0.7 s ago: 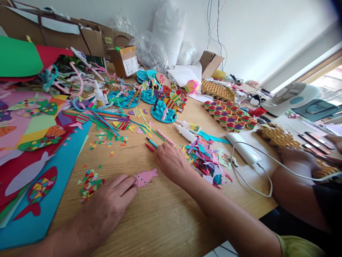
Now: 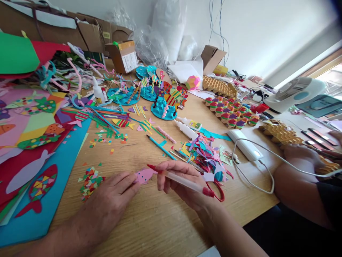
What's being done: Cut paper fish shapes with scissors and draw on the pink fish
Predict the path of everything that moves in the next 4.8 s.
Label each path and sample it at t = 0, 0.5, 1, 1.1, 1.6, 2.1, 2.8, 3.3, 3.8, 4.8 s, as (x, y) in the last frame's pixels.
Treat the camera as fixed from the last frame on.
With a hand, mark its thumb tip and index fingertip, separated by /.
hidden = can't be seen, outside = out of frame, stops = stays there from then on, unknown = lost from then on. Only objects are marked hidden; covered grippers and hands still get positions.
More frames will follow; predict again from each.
red pen with translucent barrel: (181, 181) (172, 186) (168, 190) (167, 190) (166, 190) stops
right hand: (169, 175)/(158, 170) (153, 181)/(153, 183) (151, 186)/(149, 186) (151, 186)/(149, 187) (150, 186)/(148, 187) stops

